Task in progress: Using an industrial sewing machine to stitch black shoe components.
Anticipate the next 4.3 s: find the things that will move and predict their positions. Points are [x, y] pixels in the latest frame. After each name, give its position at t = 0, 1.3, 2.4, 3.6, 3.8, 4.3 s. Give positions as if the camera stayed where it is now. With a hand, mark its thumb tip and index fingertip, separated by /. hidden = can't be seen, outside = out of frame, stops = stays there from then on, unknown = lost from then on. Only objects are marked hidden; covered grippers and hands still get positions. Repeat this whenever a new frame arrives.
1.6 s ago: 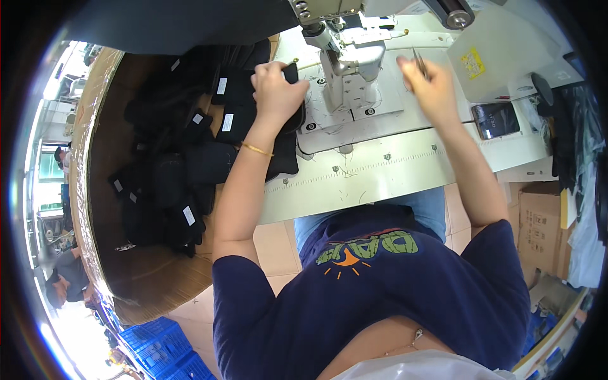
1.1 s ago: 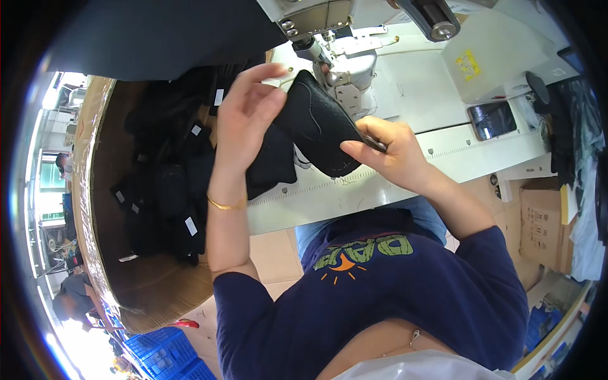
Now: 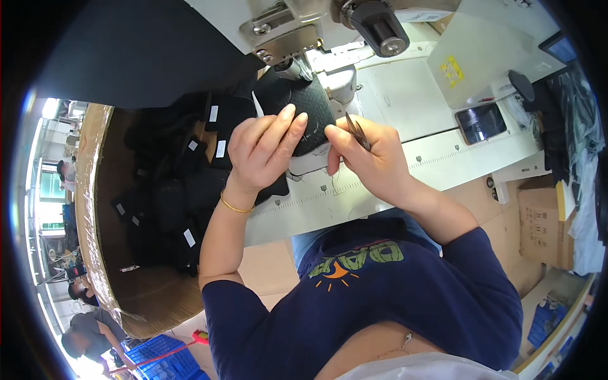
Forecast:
metal thread snips: [358, 132] [345, 95] [356, 90] [340, 192] [347, 161] [339, 145]
black shoe tongue piece: [299, 112] [292, 93] [302, 97] [310, 169] [296, 165] [314, 173]
left hand: [292, 127]/[302, 114] [306, 110]/[298, 88] [315, 107]/[313, 90] [291, 143]/[302, 132] [278, 147]/[290, 133] [299, 155]/[313, 145]
right hand: [329, 131]/[337, 154] [320, 97]/[319, 124] [326, 99]/[325, 128] [332, 179]/[338, 164] [336, 145]/[329, 156] [329, 151]/[328, 155]

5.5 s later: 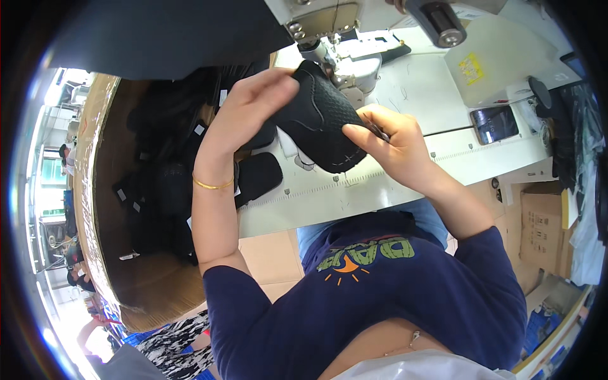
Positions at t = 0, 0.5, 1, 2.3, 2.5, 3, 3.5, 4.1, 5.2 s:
metal thread snips: [375, 129] [370, 98] [382, 118] [373, 84] [370, 85] [382, 80] [377, 83] [360, 123] [342, 131]
black shoe tongue piece: [321, 119] [312, 103] [316, 96] [298, 73] [308, 79] [315, 86] [315, 79] [301, 137] [323, 158]
left hand: [291, 85]/[302, 80] [288, 62]/[307, 59] [312, 116]/[320, 93] [319, 93]/[328, 75] [309, 104]/[313, 78] [324, 117]/[338, 94] [323, 99]/[326, 80] [287, 122]/[290, 105] [300, 138]/[316, 128]
right hand: [346, 131]/[354, 132] [338, 98]/[342, 108] [353, 112]/[352, 137] [343, 84]/[340, 107] [341, 85]/[335, 106] [352, 83]/[353, 114] [350, 82]/[348, 115] [363, 124]/[358, 126] [348, 131]/[343, 142]

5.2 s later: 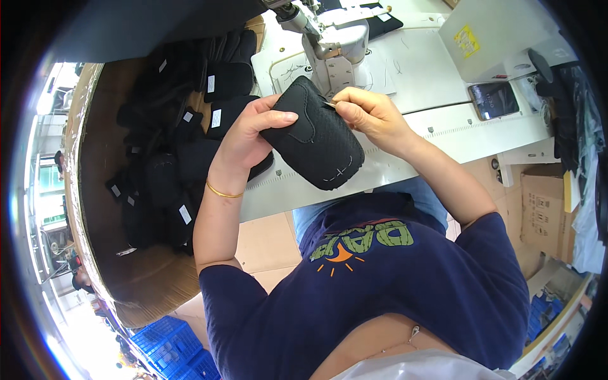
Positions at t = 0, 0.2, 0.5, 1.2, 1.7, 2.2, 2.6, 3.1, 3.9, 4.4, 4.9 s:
metal thread snips: [332, 104] [340, 100] [347, 104] [368, 117] [375, 100] [365, 87] [371, 88] [350, 63] [362, 50] [364, 49] [370, 49]
black shoe tongue piece: [313, 135] [320, 130] [409, 84] hidden hidden hidden hidden hidden hidden hidden hidden
black shoe tongue piece: [260, 164] [260, 164] [247, 153] [293, 104] [304, 74] [305, 63] [306, 47] [302, 45] [271, 26] [302, 42] [315, 25]
left hand: [286, 114]/[304, 104] [296, 116]/[309, 106] [256, 157]/[233, 136] [297, 111]/[286, 92] [291, 45]/[295, 43] [259, 27]/[261, 19] [307, 93]/[305, 77] [285, 67]/[297, 47] [310, 68]/[311, 46] [306, 96]/[306, 74] [323, 77]/[322, 53]
right hand: [337, 104]/[334, 117] [340, 106]/[336, 117] [399, 70]/[405, 71] [346, 119]/[349, 106] [339, 94]/[347, 104] [331, 74]/[339, 109] [337, 76]/[347, 115] [322, 57]/[323, 86] [326, 55]/[323, 81] [332, 54]/[328, 82] [338, 49]/[334, 80]

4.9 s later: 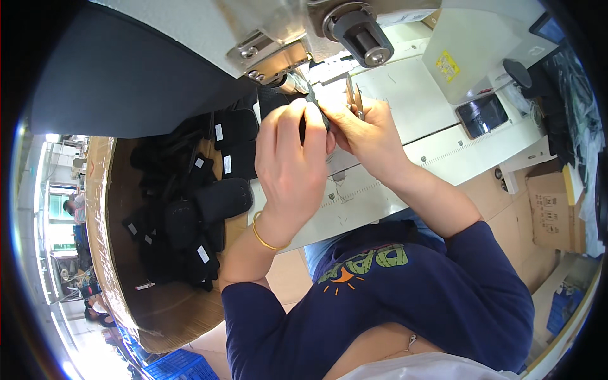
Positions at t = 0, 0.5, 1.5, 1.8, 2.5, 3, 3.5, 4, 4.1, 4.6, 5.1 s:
metal thread snips: [354, 99] [363, 109] [355, 191] [354, 181] [351, 158] [348, 142] [358, 117] [339, 133] [343, 135] [342, 124] [343, 112]
black shoe tongue piece: [297, 107] [297, 109] [309, 167] [313, 172] [386, 91] hidden hidden hidden hidden hidden hidden
black shoe tongue piece: [238, 161] [238, 161] [238, 161] [238, 161] [246, 160] [277, 178] [297, 134] [293, 127] [296, 126] [293, 119] [292, 112]
left hand: [316, 130]/[312, 110] [299, 126]/[300, 106] [291, 146]/[306, 134] [290, 158]/[303, 148] [253, 157]/[228, 153] [263, 169]/[264, 166] [278, 89]/[285, 80] [283, 83]/[287, 81] [281, 92]/[276, 88] [286, 130]/[297, 115] [283, 121]/[292, 97]
right hand: [326, 103]/[326, 132] [334, 107]/[326, 128] [339, 190]/[345, 168] [342, 148]/[337, 158] [385, 85]/[396, 83] [330, 145]/[325, 149] [325, 120]/[334, 136] [315, 126]/[325, 142] [318, 130]/[327, 147] [316, 122]/[327, 146] [313, 114]/[309, 127]

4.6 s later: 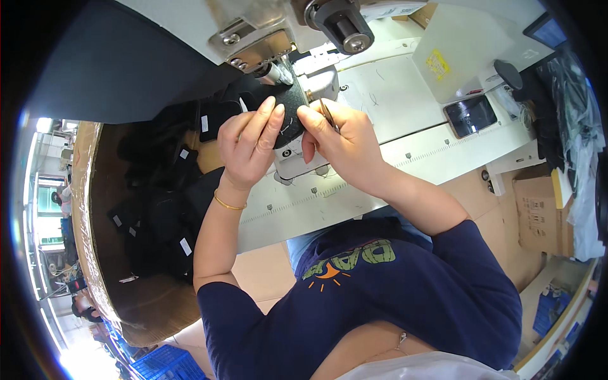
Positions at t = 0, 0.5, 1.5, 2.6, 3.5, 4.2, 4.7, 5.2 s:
metal thread snips: [329, 116] [330, 105] [342, 97] [352, 116] [342, 191] [347, 143] [351, 144] [355, 146]
black shoe tongue piece: [277, 107] [280, 100] [276, 111] [282, 104] [298, 161] [326, 170] hidden hidden
black shoe tongue piece: [208, 191] [208, 191] [208, 191] [208, 191] [208, 191] [208, 191] [224, 164] [262, 144]
left hand: [272, 121]/[283, 105] [270, 112]/[280, 88] [285, 138]/[287, 124] [281, 107]/[279, 87] [271, 137]/[287, 127] [280, 163]/[275, 145] [234, 173]/[229, 156] [279, 120]/[267, 102]
right hand: [302, 113]/[312, 138] [300, 105]/[295, 118] [309, 100]/[312, 131] [326, 107]/[308, 121] [322, 187]/[329, 162] [340, 156]/[342, 151] [338, 114]/[354, 125] [325, 143]/[326, 138]

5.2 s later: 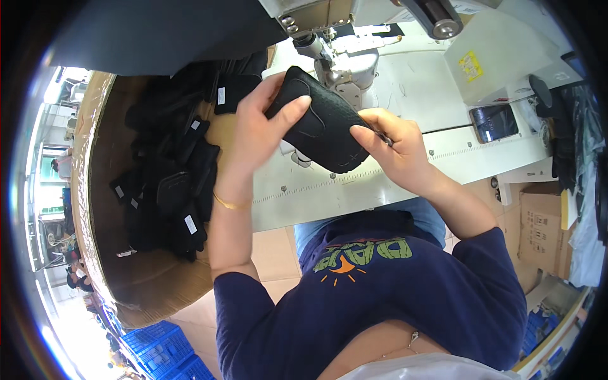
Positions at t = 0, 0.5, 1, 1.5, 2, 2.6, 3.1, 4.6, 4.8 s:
metal thread snips: [383, 137] [367, 109] [368, 115] [358, 89] [371, 79] [374, 77] [376, 75] [372, 155] hidden
black shoe tongue piece: [321, 121] [313, 95] [324, 89] [322, 77] [296, 74] [318, 87] [327, 76] [326, 135] [318, 155]
left hand: [305, 100]/[292, 79] [288, 54]/[298, 53] [312, 114]/[315, 95] [295, 90]/[310, 68] [313, 98]/[320, 76] [307, 125]/[312, 108] [332, 97]/[331, 77] [300, 132]/[309, 116] [297, 137]/[310, 125]
right hand: [353, 130]/[352, 124] [341, 100]/[340, 109] [342, 110]/[347, 140] [335, 89]/[330, 115] [341, 80]/[339, 112] [344, 81]/[343, 112] [346, 78]/[345, 115] [346, 161]/[351, 147] [354, 126]/[345, 139]

